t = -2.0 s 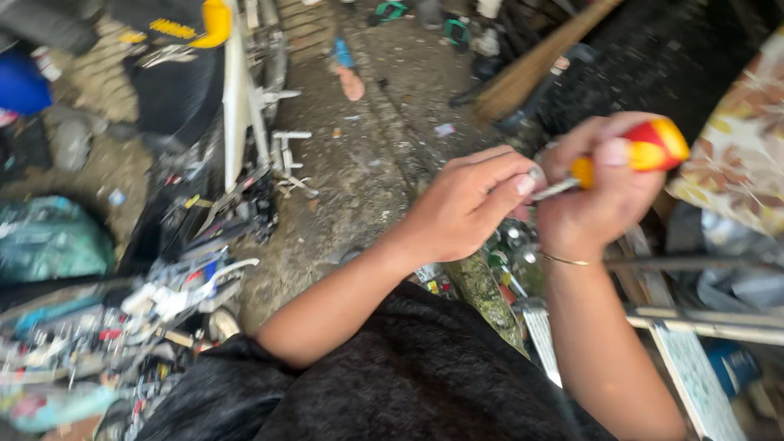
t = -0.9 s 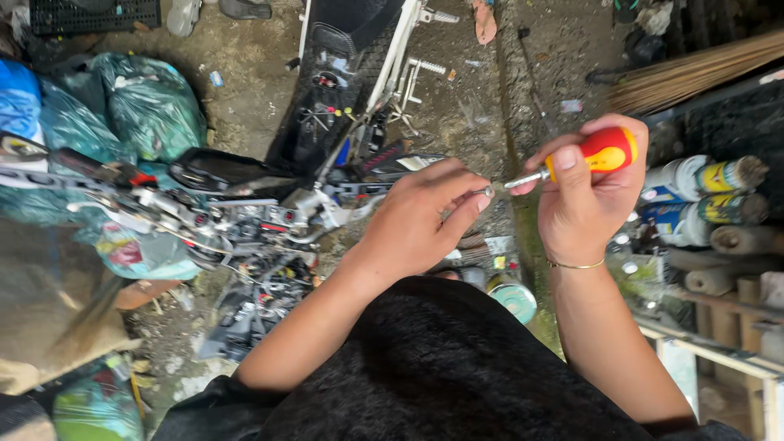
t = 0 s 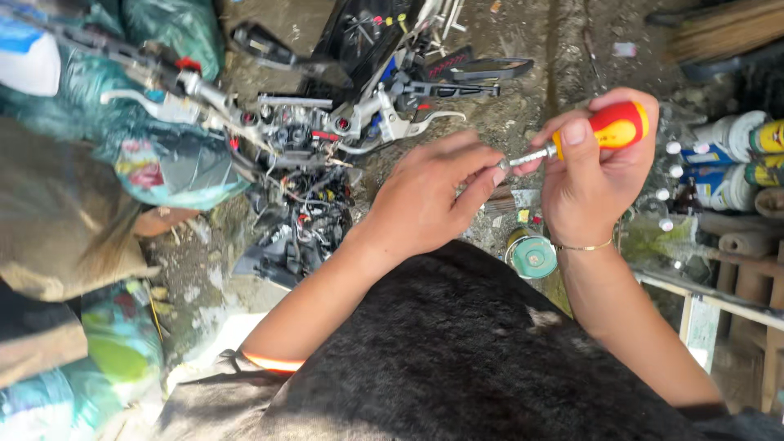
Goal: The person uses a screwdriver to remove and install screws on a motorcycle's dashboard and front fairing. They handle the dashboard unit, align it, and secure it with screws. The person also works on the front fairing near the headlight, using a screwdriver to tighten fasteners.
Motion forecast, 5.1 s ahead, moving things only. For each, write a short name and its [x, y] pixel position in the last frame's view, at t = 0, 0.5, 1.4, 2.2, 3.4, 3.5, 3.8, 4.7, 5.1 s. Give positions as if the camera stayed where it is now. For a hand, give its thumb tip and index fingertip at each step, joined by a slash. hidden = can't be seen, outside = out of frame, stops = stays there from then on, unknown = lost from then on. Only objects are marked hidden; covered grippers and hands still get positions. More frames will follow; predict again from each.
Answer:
red and yellow stubby screwdriver: [598, 131] [602, 190] [619, 243] [466, 282] [255, 322] [268, 320] [292, 298] [312, 275] [304, 263]
small silver screw: [503, 164] [522, 226] [546, 265] [426, 295] hidden hidden hidden hidden hidden
black front fairing with digital dashboard: [292, 241] [292, 241] [292, 241] [292, 241] [334, 252] [333, 249] [332, 249] [318, 269] [335, 276]
left hand: [497, 175]/[499, 161] [518, 236]/[518, 221] [544, 275]/[547, 260] [425, 300]/[426, 291] [277, 253]/[277, 248] [280, 252]/[278, 248] [280, 250]/[282, 256] stops
right hand: [581, 125]/[596, 120] [588, 190]/[600, 174] [598, 243]/[618, 222] [455, 291]/[455, 286] [260, 323]/[256, 315] [272, 320]/[270, 311] [294, 297]/[291, 287] [308, 281]/[310, 271] [295, 272]/[300, 263]

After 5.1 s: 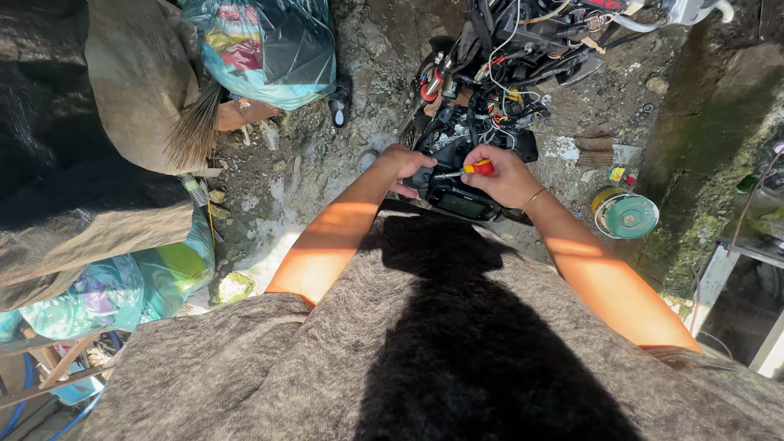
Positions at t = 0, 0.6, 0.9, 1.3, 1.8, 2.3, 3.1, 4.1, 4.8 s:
red and yellow stubby screwdriver: [477, 169] [438, 171] [431, 167] [429, 172] [429, 172] [444, 175] [433, 181] [432, 178] [430, 169]
right hand: [464, 179]/[469, 169] [439, 179]/[442, 164] [439, 179]/[433, 162] [428, 186]/[436, 157] [419, 182]/[435, 157] [431, 185]/[460, 169] [432, 174]/[452, 163] [429, 194]/[444, 170] [429, 183]/[434, 164]

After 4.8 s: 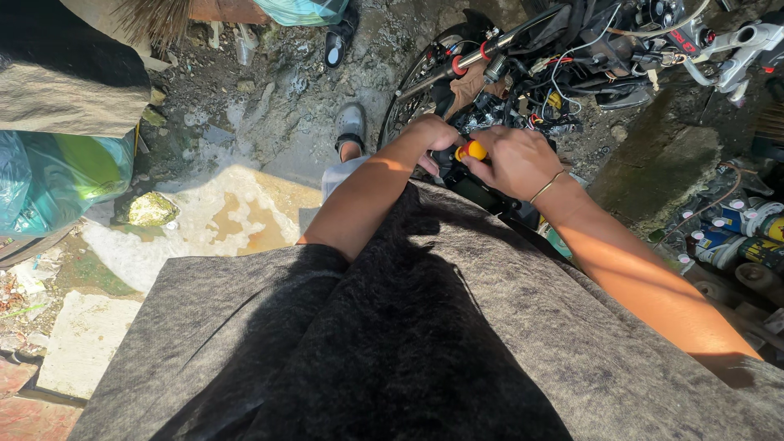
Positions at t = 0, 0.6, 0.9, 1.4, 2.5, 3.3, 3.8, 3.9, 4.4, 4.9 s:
right hand: [468, 164]/[478, 146] [465, 152]/[497, 157] [466, 178]/[463, 150] [463, 176]/[467, 127] [472, 171]/[469, 145] [454, 159]/[479, 136] [455, 152]/[484, 142] [461, 170]/[480, 133] [463, 165]/[478, 146] [477, 158]/[470, 138]

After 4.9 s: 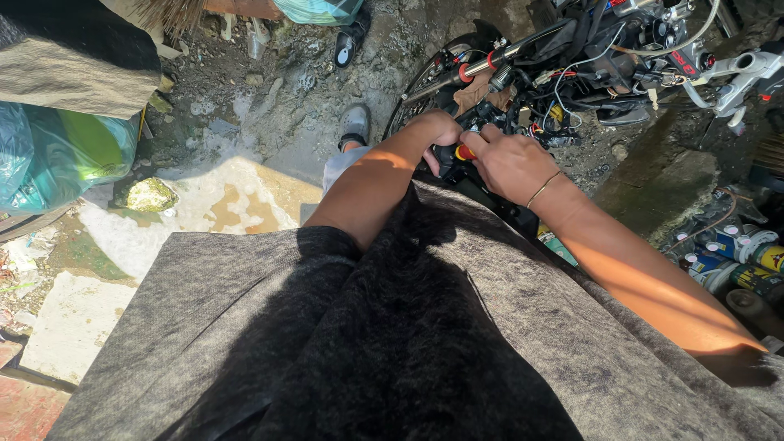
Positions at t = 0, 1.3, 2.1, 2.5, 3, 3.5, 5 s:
red and yellow stubby screwdriver: [464, 152] [471, 154] [475, 151] [470, 151] [474, 149] [474, 148] [491, 146]
right hand: [478, 163]/[472, 143] [480, 168]/[477, 143] [469, 165]/[491, 148] [478, 166]/[477, 140] [461, 156]/[492, 148] [471, 159]/[488, 146] [475, 143]/[512, 155]

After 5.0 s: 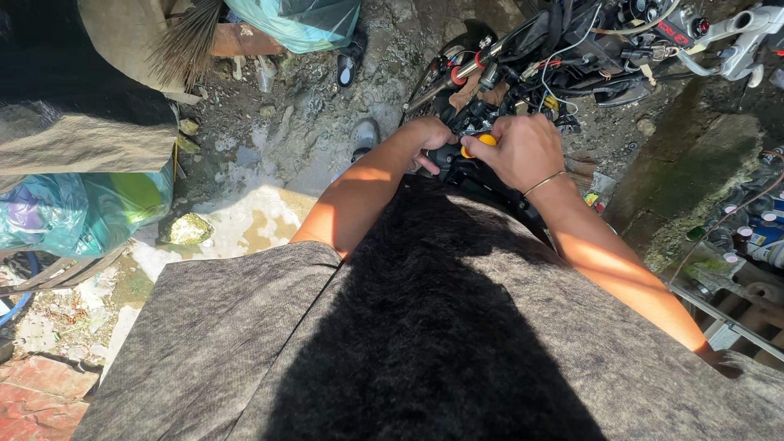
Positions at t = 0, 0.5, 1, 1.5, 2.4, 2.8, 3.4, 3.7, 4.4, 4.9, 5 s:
red and yellow stubby screwdriver: [479, 145] [599, 209] [569, 220] [632, 207] [636, 197] [652, 189] [684, 148] outside outside stops
black front fairing with digital dashboard: [475, 184] [483, 184] [481, 195] [526, 191] [532, 181] [532, 171] [558, 121] [547, 124] [563, 123] [545, 139] [539, 138]
left hand: [458, 138]/[442, 139] [451, 139]/[439, 144] [452, 137]/[441, 149] [494, 119]/[466, 140] [504, 90]/[482, 113] [531, 57]/[473, 99] [532, 47]/[515, 37] [514, 49]/[520, 37] [525, 58]/[529, 39] [513, 68]/[520, 49] [511, 68]/[518, 49]
right hand: [462, 144]/[502, 150] [583, 218]/[581, 205] [543, 218]/[552, 215] [600, 210]/[605, 208] [606, 200]/[606, 196] [635, 186]/[621, 186] [653, 148]/[639, 160] [760, 119]/[757, 114] unknown

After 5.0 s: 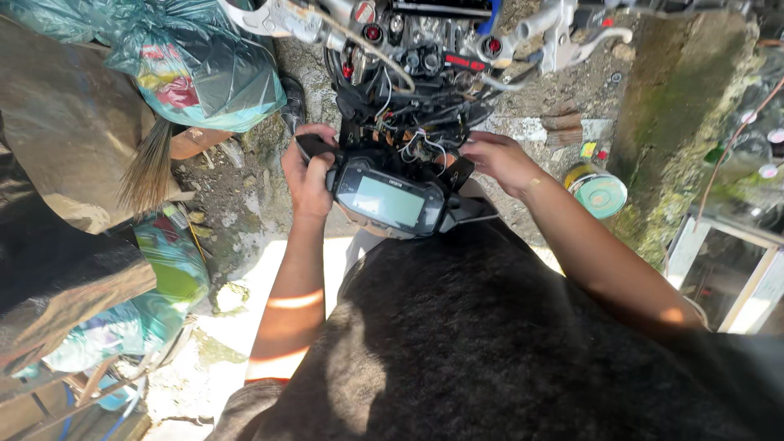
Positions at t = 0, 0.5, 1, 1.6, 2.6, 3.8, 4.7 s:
black front fairing with digital dashboard: [387, 202] [388, 200] [395, 186] [402, 158] [425, 172] [427, 151] [437, 122]
left hand: [328, 159]/[331, 137] [327, 160]/[331, 139] [328, 145]/[332, 127] [330, 120]/[334, 111] [313, 157]/[335, 121] [343, 132]/[343, 108] [354, 114]/[343, 105]
right hand: [472, 142]/[467, 138] [452, 144]/[445, 144] [471, 130]/[454, 128] [486, 125]/[471, 118] [487, 117]/[458, 118] [517, 150]/[477, 134] [500, 136]/[492, 124]

